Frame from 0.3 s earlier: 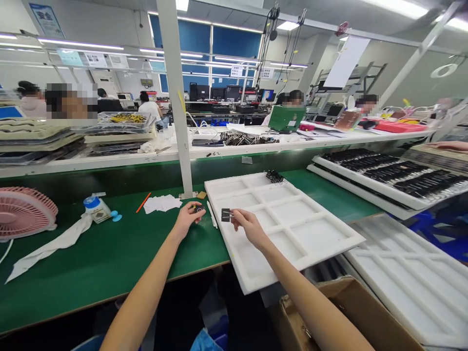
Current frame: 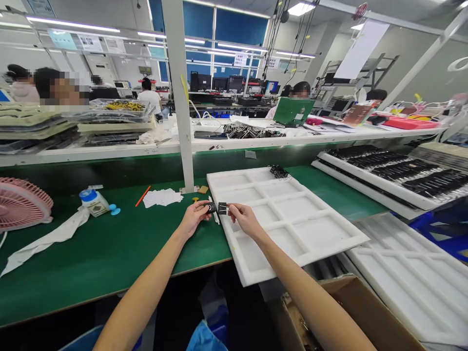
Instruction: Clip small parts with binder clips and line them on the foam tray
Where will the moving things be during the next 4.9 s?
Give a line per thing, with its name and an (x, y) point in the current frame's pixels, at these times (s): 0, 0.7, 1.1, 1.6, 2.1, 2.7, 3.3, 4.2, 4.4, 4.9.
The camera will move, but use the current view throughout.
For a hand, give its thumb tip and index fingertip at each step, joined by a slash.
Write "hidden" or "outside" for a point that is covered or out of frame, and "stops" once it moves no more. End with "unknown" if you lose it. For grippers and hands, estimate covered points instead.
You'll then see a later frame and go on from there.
small black rounded part: (210, 208) (209, 211) (209, 206) (211, 206) (210, 206) (213, 211) (211, 216) (215, 216) (250, 180) (273, 168)
black binder clip: (223, 209) (218, 211) (209, 212) (201, 213) (201, 213) (207, 218) (206, 224) (207, 220) (243, 178) (268, 168)
black binder clip: hidden hidden hidden hidden hidden (334, 253) (223, 215) (222, 215) (256, 183) (277, 171)
left hand: (210, 206)/(210, 202) (215, 210)/(215, 206) (209, 202)/(205, 196) (211, 203)/(207, 197) (211, 204)/(207, 198) (214, 210)/(213, 204) (214, 215)/(214, 209) (213, 212)/(214, 204) (208, 204)/(210, 199) (211, 205)/(212, 202)
right hand: (228, 205)/(224, 208) (227, 207)/(222, 210) (305, 219)/(302, 209) (306, 317)/(308, 312) unknown

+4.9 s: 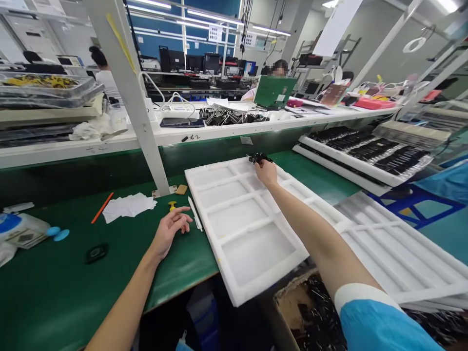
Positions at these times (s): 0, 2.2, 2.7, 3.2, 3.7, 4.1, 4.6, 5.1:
small black rounded part: (97, 253) (180, 208) (180, 214) (177, 219) (180, 216) (183, 216) stops
black binder clip: hidden hidden hidden hidden hidden (312, 322) (311, 317) (341, 281)
left hand: (187, 216)/(190, 209) (188, 211)/(182, 199) (189, 214)/(187, 205) stops
right hand: (257, 165)/(257, 166) (298, 343)/(296, 341) (347, 309)/(354, 319) unknown

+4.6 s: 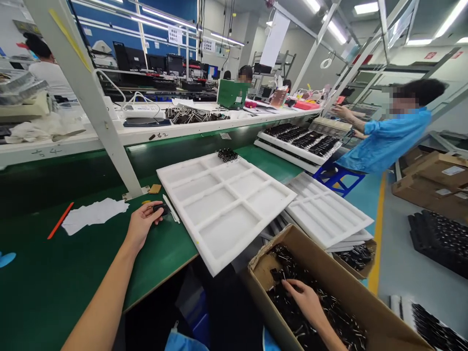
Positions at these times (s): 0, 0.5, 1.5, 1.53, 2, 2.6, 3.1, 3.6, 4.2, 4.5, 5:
small black rounded part: (159, 210) (161, 212) (162, 213) (162, 213) (159, 211) (157, 206) (159, 213) (161, 217) (164, 220) (163, 221) (202, 165)
black binder clip: (278, 277) (288, 237) (171, 210) (171, 210) (169, 210) (155, 217) (156, 224) (156, 228) (157, 229) (155, 229) (196, 165)
black binder clip: hidden hidden hidden hidden hidden hidden (302, 235) (179, 201) (175, 217) (174, 218) (208, 167)
left hand: (166, 210)/(162, 205) (166, 211)/(163, 204) (163, 212)/(162, 207) (164, 212)/(162, 207) (165, 212)/(161, 205) (164, 207)/(157, 199) (165, 213)/(163, 206) (163, 215)/(164, 209) (166, 218)/(168, 211) (168, 220)/(170, 214) (154, 208)/(157, 199)
right hand: (284, 284)/(285, 286) (302, 230)/(294, 235) (178, 204)/(176, 213) (178, 205)/(175, 213) (179, 204)/(178, 201) (279, 272)/(286, 273) (307, 234)/(308, 241) (182, 196)/(185, 204) (180, 210)/(179, 218) (180, 212)/(177, 216) (210, 166)/(210, 172)

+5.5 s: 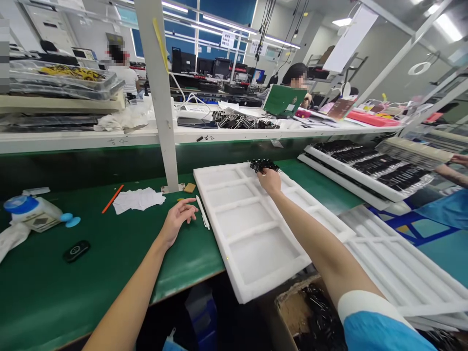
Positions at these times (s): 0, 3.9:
small black rounded part: (76, 252) (202, 213)
left hand: (195, 207)/(197, 200) (210, 211)/(206, 203)

